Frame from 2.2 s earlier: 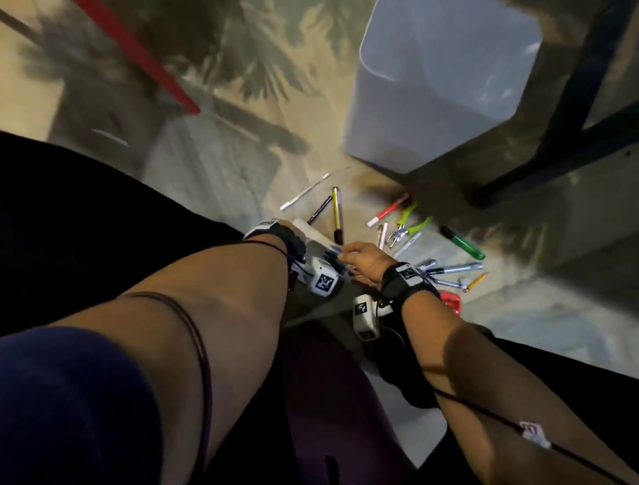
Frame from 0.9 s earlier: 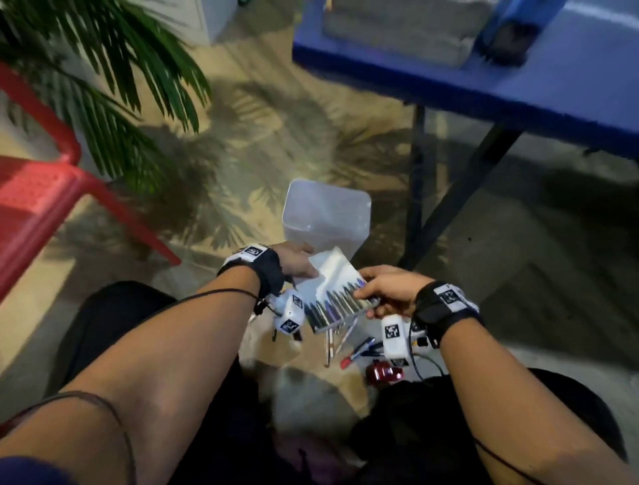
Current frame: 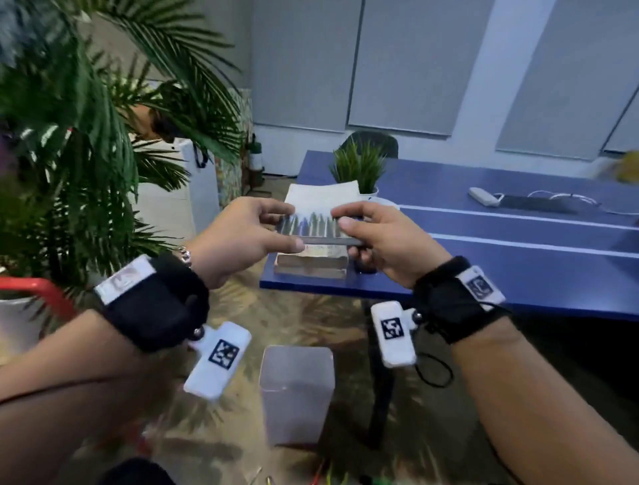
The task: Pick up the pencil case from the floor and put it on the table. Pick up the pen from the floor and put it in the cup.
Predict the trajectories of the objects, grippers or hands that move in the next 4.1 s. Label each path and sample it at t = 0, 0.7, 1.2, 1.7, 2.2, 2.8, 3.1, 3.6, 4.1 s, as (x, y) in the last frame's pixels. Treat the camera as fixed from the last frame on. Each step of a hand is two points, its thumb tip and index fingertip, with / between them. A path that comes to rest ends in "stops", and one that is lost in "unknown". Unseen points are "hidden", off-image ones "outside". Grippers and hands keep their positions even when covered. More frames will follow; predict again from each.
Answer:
flat white book-like case with pen pictures: (321, 213) (313, 235) (314, 233) (313, 230) hidden hidden hidden hidden hidden
thin white pen: (256, 475) (256, 475) (256, 475) (256, 475) (256, 475) (256, 475) (256, 475) (255, 481) (287, 430)
slim clear grey pen: outside outside outside outside outside outside outside outside (328, 454)
left hand: (309, 250)/(297, 214) (291, 255)/(289, 245) (289, 251)/(291, 245) (290, 266)/(289, 246) (261, 402)/(261, 395) outside outside outside (282, 458)/(289, 461)
right hand: (343, 223)/(333, 219) (344, 251)/(334, 249) (346, 259)/(337, 258) (333, 274)/(329, 256) (325, 436)/(331, 446) outside outside outside (327, 483)/(322, 470)

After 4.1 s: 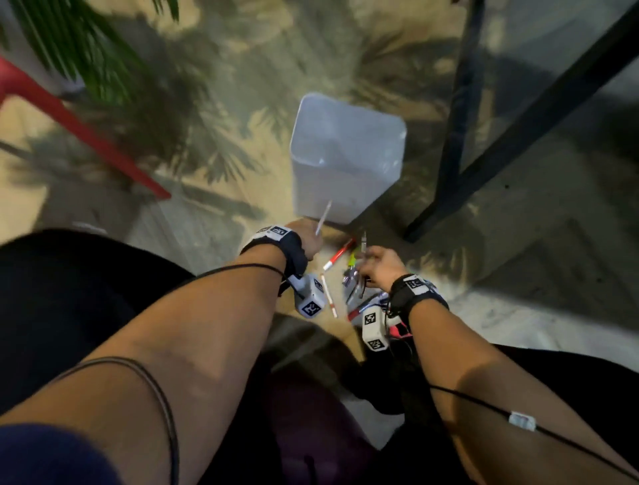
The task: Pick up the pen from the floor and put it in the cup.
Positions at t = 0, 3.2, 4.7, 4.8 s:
slim clear grey pen: (363, 246) outside hidden hidden

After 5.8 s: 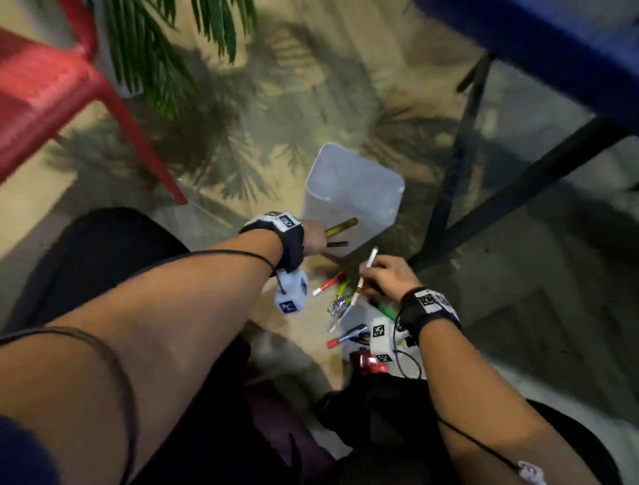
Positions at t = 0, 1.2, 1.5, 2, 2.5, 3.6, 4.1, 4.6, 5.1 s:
thin black pen: (337, 244) outside outside outside outside outside hidden hidden hidden
yellow and black marker: (340, 228) hidden outside outside outside stops
white marker with orange-brown bands: (364, 275) outside outside outside outside hidden outside hidden hidden
right hand: (363, 276)/(361, 276) outside outside outside outside unknown

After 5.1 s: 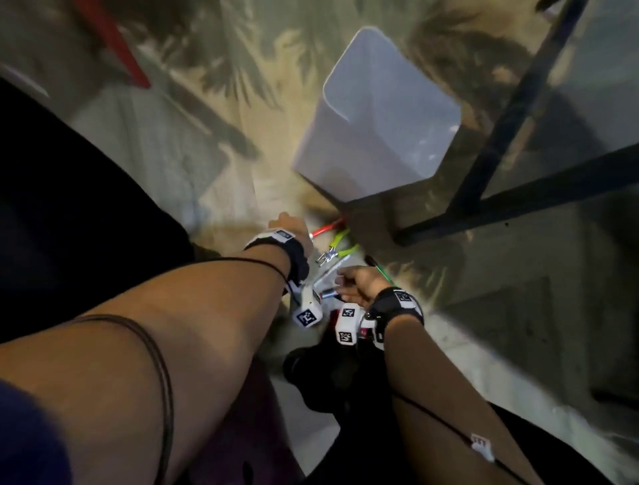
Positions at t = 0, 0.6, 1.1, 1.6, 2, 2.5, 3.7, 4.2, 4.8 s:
red marker with white end: (326, 228) (326, 228) (290, 234) (301, 231) (369, 174) hidden hidden hidden hidden
plain white pen: (330, 270) (330, 270) (333, 272) (323, 276) (394, 222) hidden hidden hidden hidden
left hand: (299, 244)/(296, 232) (310, 253)/(310, 246) (275, 252)/(273, 248) (292, 255)/(289, 249) (359, 206)/(339, 208) unknown
right hand: (342, 272)/(337, 275) (324, 277)/(325, 268) (329, 269)/(330, 263) (320, 277)/(327, 275) (387, 230)/(392, 218) unknown

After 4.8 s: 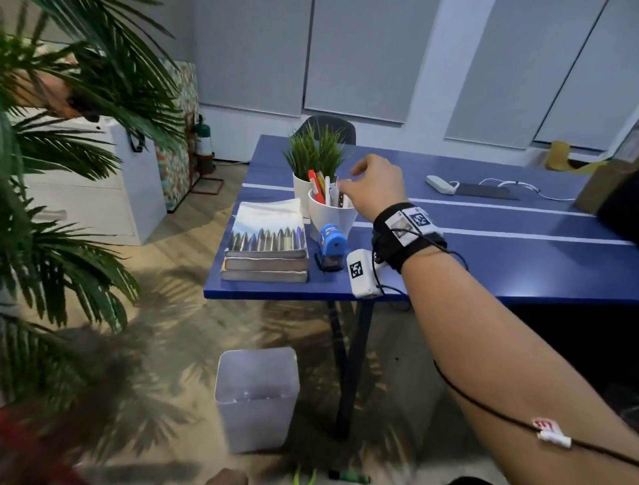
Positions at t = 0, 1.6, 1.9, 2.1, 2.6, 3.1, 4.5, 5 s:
grey marker with red cap: outside outside outside outside (312, 413) (326, 329) (315, 182) (315, 182)
grey marker with black cap: hidden outside outside (366, 478) (345, 436) (367, 349) (377, 163) (353, 179)

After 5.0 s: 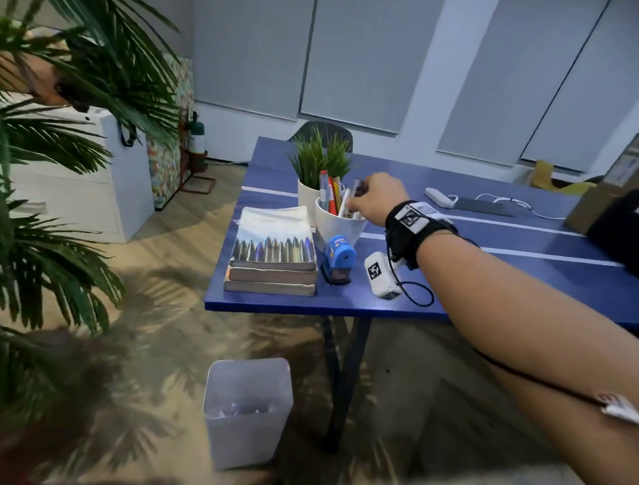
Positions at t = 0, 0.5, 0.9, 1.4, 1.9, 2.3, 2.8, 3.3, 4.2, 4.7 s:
grey marker with black cap: (369, 192) (349, 202) (349, 202) (349, 202) (349, 202) (349, 202) (349, 202) (349, 202) (349, 202) hidden
green marker with black cap: outside outside outside outside outside outside (344, 445) (344, 375) (361, 276) (374, 204)
slim white marker with black cap: outside outside outside outside outside outside (376, 472) (384, 388) (430, 268) (417, 212)

